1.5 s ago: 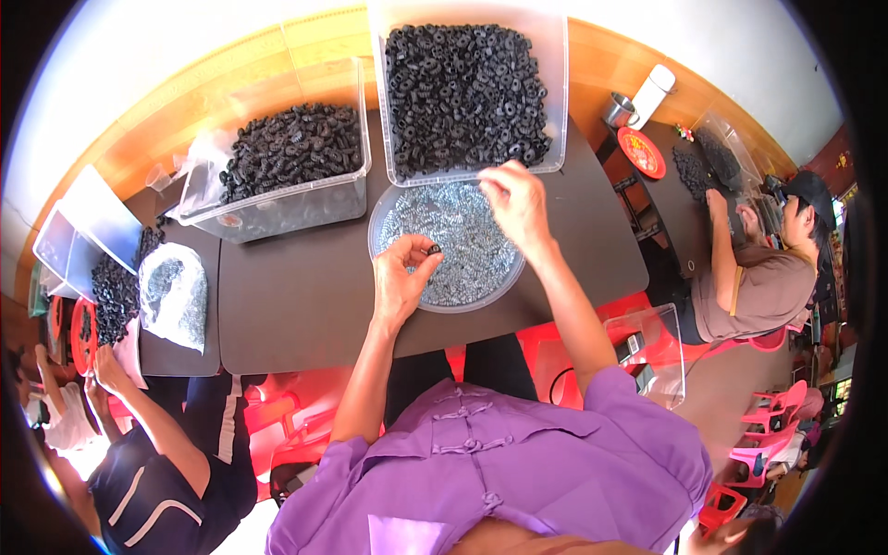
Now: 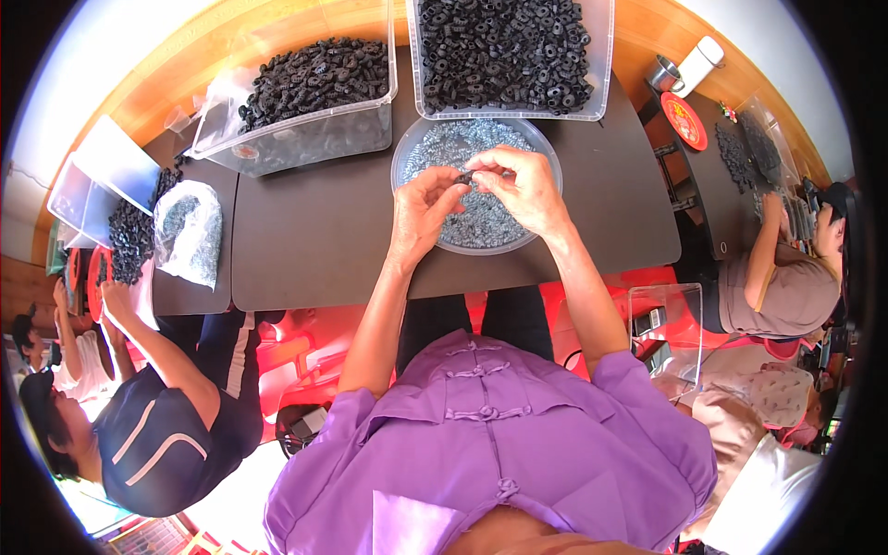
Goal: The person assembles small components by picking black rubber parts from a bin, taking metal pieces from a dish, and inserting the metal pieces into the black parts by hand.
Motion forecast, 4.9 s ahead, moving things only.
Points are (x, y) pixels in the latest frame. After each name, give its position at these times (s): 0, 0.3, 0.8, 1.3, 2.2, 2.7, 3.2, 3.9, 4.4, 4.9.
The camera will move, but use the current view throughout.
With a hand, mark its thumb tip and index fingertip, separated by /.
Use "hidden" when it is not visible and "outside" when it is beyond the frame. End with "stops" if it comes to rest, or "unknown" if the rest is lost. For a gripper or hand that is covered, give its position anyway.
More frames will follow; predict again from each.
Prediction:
small black rubber ring: (462, 179) (462, 181) (462, 182) (464, 184) hidden hidden hidden (464, 171) (453, 165) (442, 159)
small black rubber ring: (469, 175) (467, 177) (467, 179) (467, 181) hidden hidden hidden (464, 169) (453, 163) (442, 157)
left hand: (462, 185)/(462, 177) (463, 187)/(462, 178) (462, 187)/(464, 178) (464, 189)/(465, 181) (460, 187)/(463, 181) (461, 181)/(461, 186) (453, 182)/(460, 184) (455, 169)/(464, 175) (458, 175)/(466, 186) (438, 157)/(448, 162)
right hand: (475, 174)/(470, 166) (476, 176)/(469, 171) (477, 177)/(471, 174) (473, 174)/(468, 172) (467, 178)/(465, 176) (471, 194)/(455, 173) (469, 196)/(454, 177) (462, 183)/(468, 161) (460, 184)/(467, 167) (477, 162)/(493, 112)

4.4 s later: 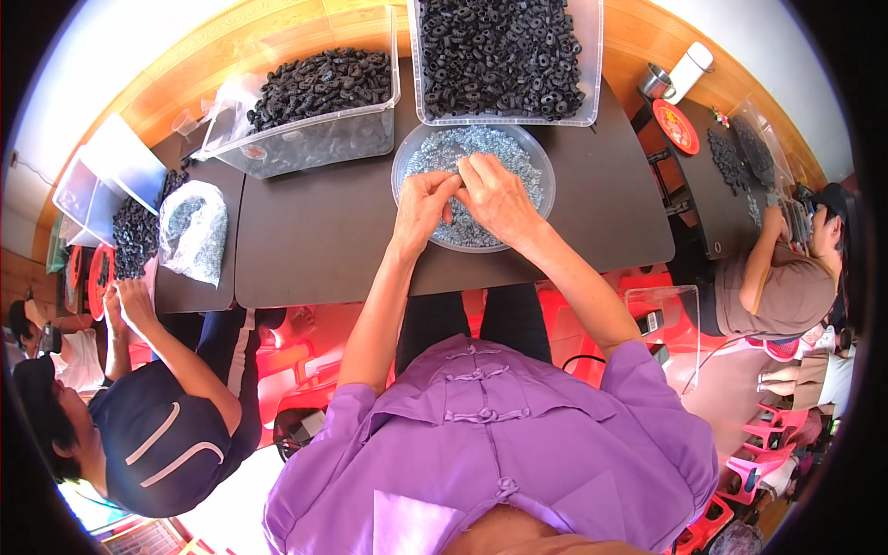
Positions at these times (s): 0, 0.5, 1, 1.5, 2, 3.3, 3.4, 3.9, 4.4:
small silver metal piece: hidden hidden hidden hidden hidden (487, 159) (481, 160) (479, 171) (473, 172)
left hand: (457, 178)/(464, 188) (438, 159)/(447, 165) (311, 52)/(282, 32) (451, 13)/(458, 2) (467, 32)/(467, 20) (459, 187)/(457, 174) (459, 188)/(457, 175) (459, 189)/(459, 176) (452, 183)/(453, 168)
right hand: (458, 186)/(465, 170) (474, 164)/(489, 117) (572, 180)/(576, 171) (561, 187)/(561, 183) (561, 183)/(560, 177) (488, 158)/(487, 161) (488, 160)/(484, 161) (484, 171)/(478, 164) (479, 170)/(475, 168)

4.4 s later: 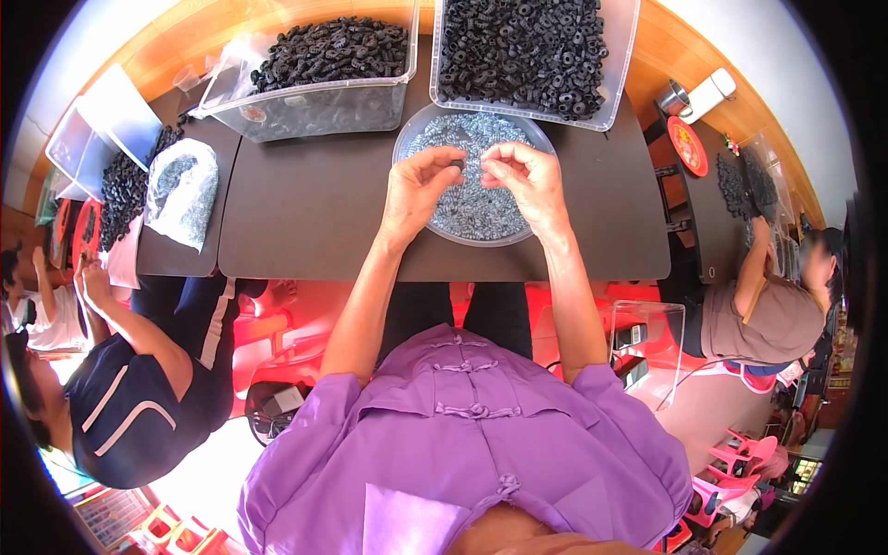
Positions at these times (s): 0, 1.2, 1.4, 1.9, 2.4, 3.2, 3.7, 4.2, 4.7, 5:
small black rubber ring: (458, 164) (464, 180) (462, 175) (466, 176) (464, 172) (467, 176) (467, 179) (468, 183) (468, 176) (451, 153)
small silver metal piece: (481, 161) (467, 177) hidden hidden hidden hidden hidden hidden hidden hidden
small black rubber ring: hidden hidden hidden hidden (509, 67) (474, 172) (471, 177) (472, 180) (470, 174) (452, 152)
left hand: (457, 170)/(461, 154) (471, 188)/(471, 174) (465, 184)/(465, 172) (468, 183)/(468, 171) (466, 178)/(468, 166) (466, 182)/(470, 171) (467, 185)/(472, 173) (469, 191)/(474, 179) (467, 182)/(470, 175) (470, 180)/(468, 176)
right hand: (488, 161)/(484, 157) (474, 173)/(477, 169) (489, 135)/(491, 131) (503, 60)/(492, 47) (512, 67)/(507, 64) (481, 172)/(478, 164) (482, 177)/(476, 169) (482, 179)/(481, 176) (478, 181)/(475, 173) (475, 190)/(467, 162)

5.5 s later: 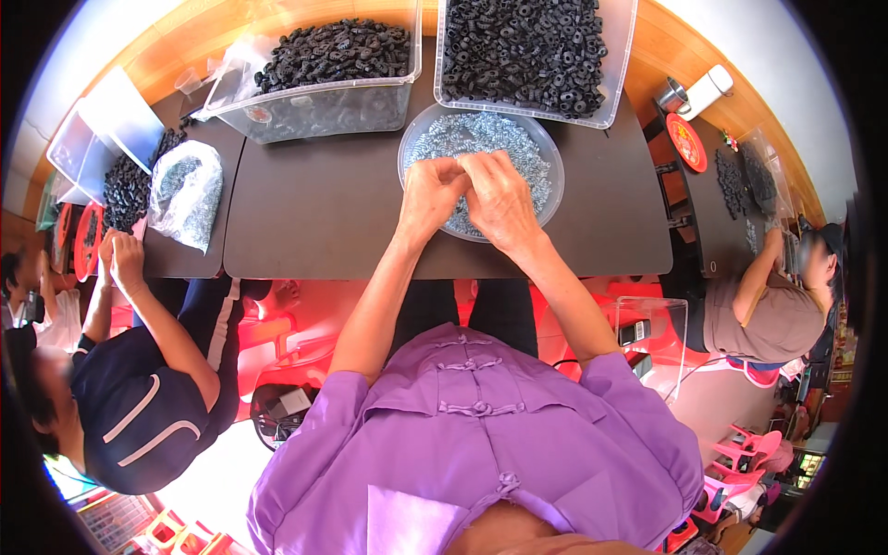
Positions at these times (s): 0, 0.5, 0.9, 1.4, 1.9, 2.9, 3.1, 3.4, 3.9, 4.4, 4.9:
small black rubber ring: (423, 112) (386, 72) hidden hidden hidden hidden hidden hidden hidden hidden hidden
small black rubber ring: (424, 111) (388, 71) hidden hidden hidden hidden hidden hidden hidden hidden hidden
small black rubber ring: hidden hidden hidden hidden (460, 122) (454, 156) (454, 157) (454, 157) (460, 164) stops
small silver metal piece: hidden hidden hidden hidden hidden (496, 152) (494, 153) (494, 149) (469, 156) hidden hidden
left hand: (467, 175)/(466, 173) (393, 84)/(385, 71) (402, 34)/(396, 16) (505, 84)/(512, 78) (458, 131)/(464, 119) (456, 165)/(457, 151) (456, 165)/(458, 150) (456, 165)/(458, 150) (460, 172)/(463, 155) stops
right hand: (477, 186)/(462, 164) (534, 186)/(557, 163) (558, 211)/(575, 196) (554, 218)/(559, 210) (558, 214)/(560, 208) (496, 157)/(499, 154) (491, 157)/(497, 150) (493, 154)/(494, 149) (471, 155)/(474, 153) (464, 160)/(470, 155) (501, 66)/(499, 51)

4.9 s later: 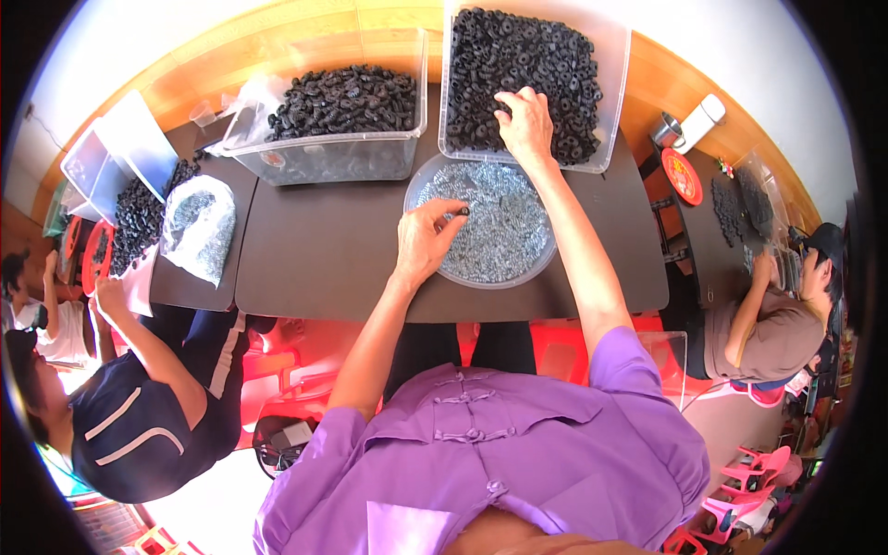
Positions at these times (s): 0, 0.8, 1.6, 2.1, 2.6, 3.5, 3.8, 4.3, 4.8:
small black rubber ring: hidden (497, 183) (476, 213) (476, 219) (478, 220) (476, 222) (473, 222) (473, 222) hidden
right hand: (500, 113)/(499, 98) (502, 187)/(495, 176) (482, 214)/(477, 207) (483, 219)/(481, 211) (487, 222)/(486, 214) (487, 227)/(490, 231) (485, 222)/(486, 225) (482, 226)/(488, 231) (475, 232)/(476, 214)

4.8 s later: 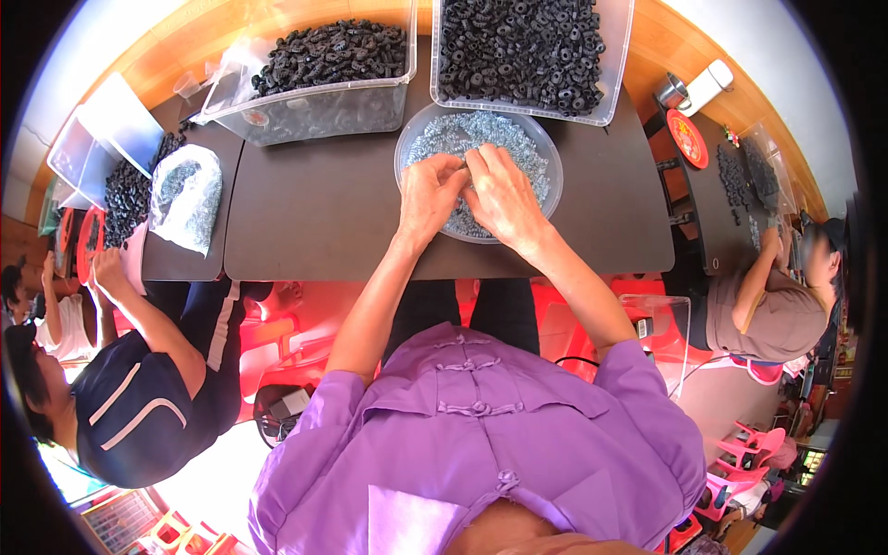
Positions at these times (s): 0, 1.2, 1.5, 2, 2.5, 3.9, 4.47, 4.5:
left hand: (466, 172)/(463, 167) (436, 133)/(439, 124) (300, 40)/(269, 21) (359, 211)/(350, 203) (346, 210)/(339, 206) (375, 215)/(371, 212) stops
right hand: (473, 185)/(474, 165) (476, 154)/(492, 106) (529, 179)/(542, 157) (567, 213)/(566, 202) (555, 217)/(548, 207) (520, 72)/(527, 66) (503, 71)/(506, 60) (505, 70)/(507, 59)

